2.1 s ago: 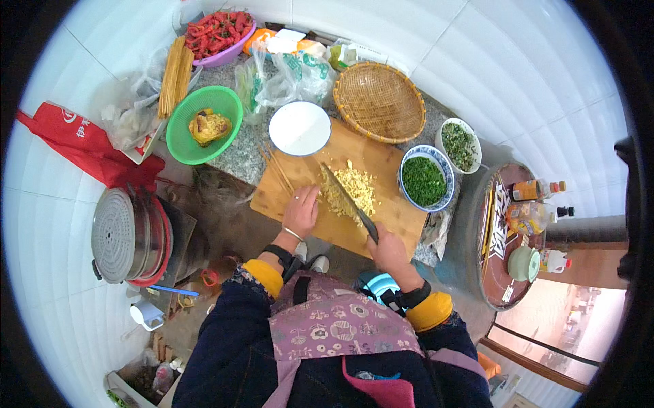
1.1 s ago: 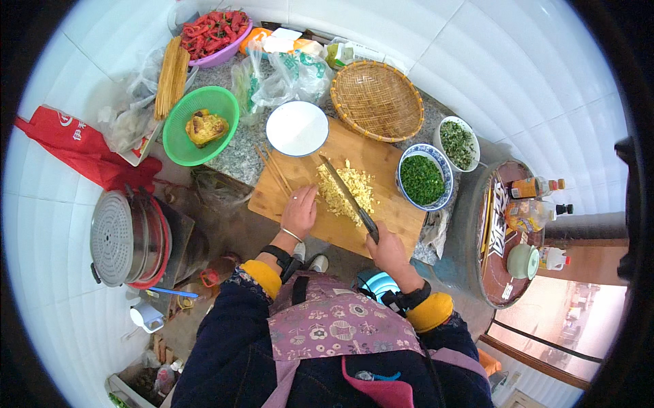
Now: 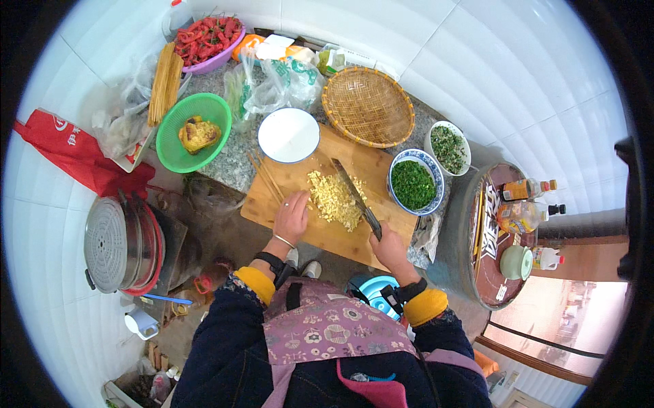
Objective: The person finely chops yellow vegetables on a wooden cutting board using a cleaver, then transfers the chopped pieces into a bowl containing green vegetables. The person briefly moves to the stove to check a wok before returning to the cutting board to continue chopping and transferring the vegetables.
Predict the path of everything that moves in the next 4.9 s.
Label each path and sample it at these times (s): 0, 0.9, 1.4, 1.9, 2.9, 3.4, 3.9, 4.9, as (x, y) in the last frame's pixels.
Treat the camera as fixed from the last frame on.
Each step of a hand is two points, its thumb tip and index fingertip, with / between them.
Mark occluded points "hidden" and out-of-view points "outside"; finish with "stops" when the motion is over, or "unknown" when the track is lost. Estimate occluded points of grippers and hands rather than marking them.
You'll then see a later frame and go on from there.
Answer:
cleaver with black handle: (358, 198) (344, 211) (353, 210) (370, 203) (357, 208) (372, 204) (350, 208) (358, 203)
left hand: (304, 209)/(307, 193) (291, 208)/(291, 190) (295, 206)/(295, 189) (290, 201)/(284, 180) (296, 205)/(295, 184) stops
right hand: (372, 234)/(379, 230) (361, 252)/(368, 244) (367, 248)/(373, 241) (377, 241)/(383, 235) (370, 243)/(377, 237) (377, 244)/(384, 238) (367, 245)/(374, 238) (371, 237)/(377, 233)

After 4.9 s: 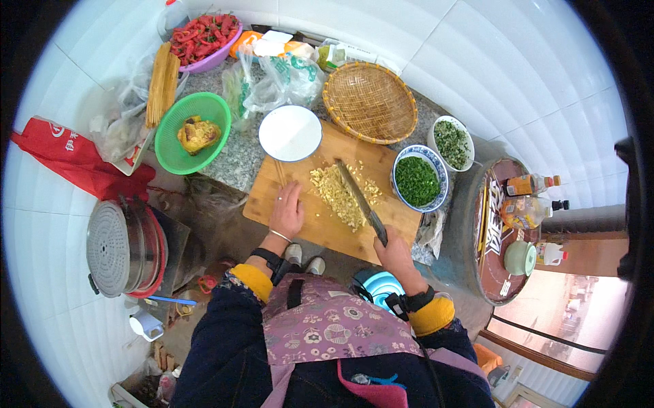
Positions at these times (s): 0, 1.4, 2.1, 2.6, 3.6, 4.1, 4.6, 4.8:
cleaver with black handle: (362, 200) (360, 179) (359, 199) (355, 203) (352, 203) (363, 195) (353, 206) (349, 210)
right hand: (375, 235)/(381, 231) (376, 216)/(383, 212) (371, 239)/(378, 232) (365, 245)/(372, 239) (368, 239)/(375, 233) (381, 224)/(387, 216) (372, 241)/(379, 233) (370, 245)/(376, 237)

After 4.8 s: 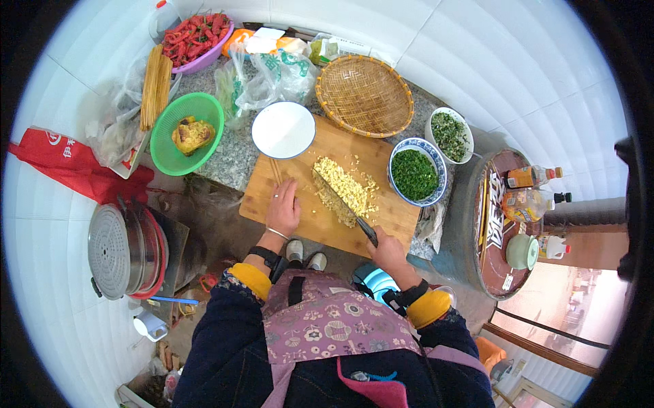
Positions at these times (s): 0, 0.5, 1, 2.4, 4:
cleaver with black handle: (346, 206) (377, 215) (352, 188) (346, 194) (343, 199)
right hand: (368, 240)/(375, 233) (374, 255)/(373, 255) (367, 231)/(372, 225) stops

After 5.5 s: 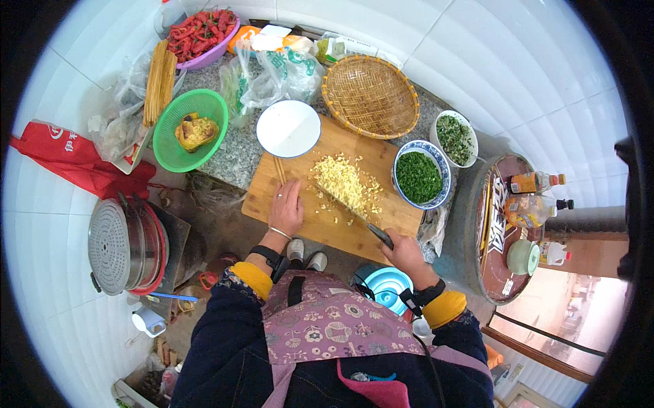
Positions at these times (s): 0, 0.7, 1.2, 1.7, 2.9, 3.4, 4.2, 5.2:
cleaver with black handle: (355, 214) (363, 198) (373, 199) (349, 199) (360, 198) (352, 199) (371, 194) (347, 207)
right hand: (381, 245)/(386, 236) (380, 236)/(385, 231) (380, 238)/(388, 233) (367, 239)/(374, 232) (374, 238)/(381, 233) (365, 242)/(372, 234) (384, 232)/(389, 228) (366, 245)/(374, 234)

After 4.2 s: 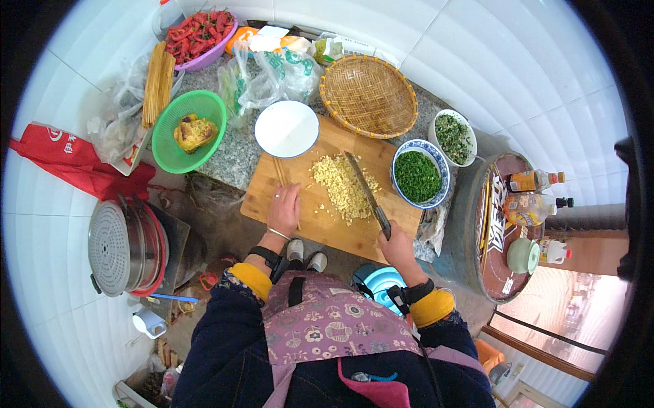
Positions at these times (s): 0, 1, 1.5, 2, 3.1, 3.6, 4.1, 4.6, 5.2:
cleaver with black handle: (370, 194) (346, 207) (358, 198) (346, 206) (350, 202) (352, 196) (360, 193) (349, 198) (355, 192)
right hand: (383, 231)/(389, 227) (365, 244)/(373, 234) (375, 235)/(381, 227) (364, 242)/(372, 233) (372, 238)/(378, 229) (371, 235)/(377, 227) (378, 229)/(384, 223) (373, 233)/(377, 226) (373, 229)/(379, 221)

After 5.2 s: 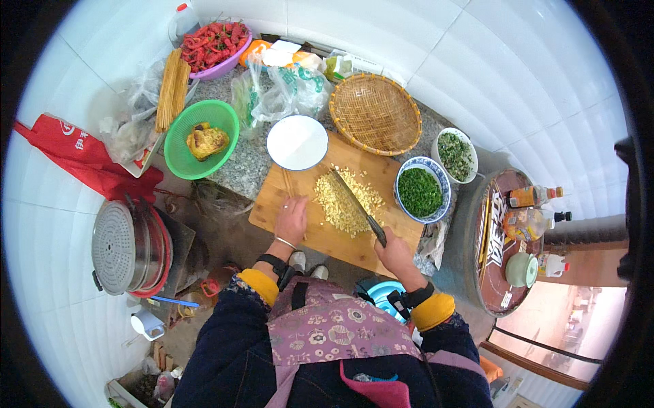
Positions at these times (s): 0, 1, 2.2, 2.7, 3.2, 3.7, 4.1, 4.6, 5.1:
cleaver with black handle: (360, 206) (353, 209) (369, 190) (358, 213) (362, 207) (356, 214) (345, 225) (346, 217) (345, 219)
right hand: (375, 242)/(382, 234) (374, 245)/(379, 237) (384, 223)/(389, 218) (377, 251)/(383, 243) (378, 244)/(384, 237) (374, 250)/(380, 240) (364, 258)/(372, 250) stops

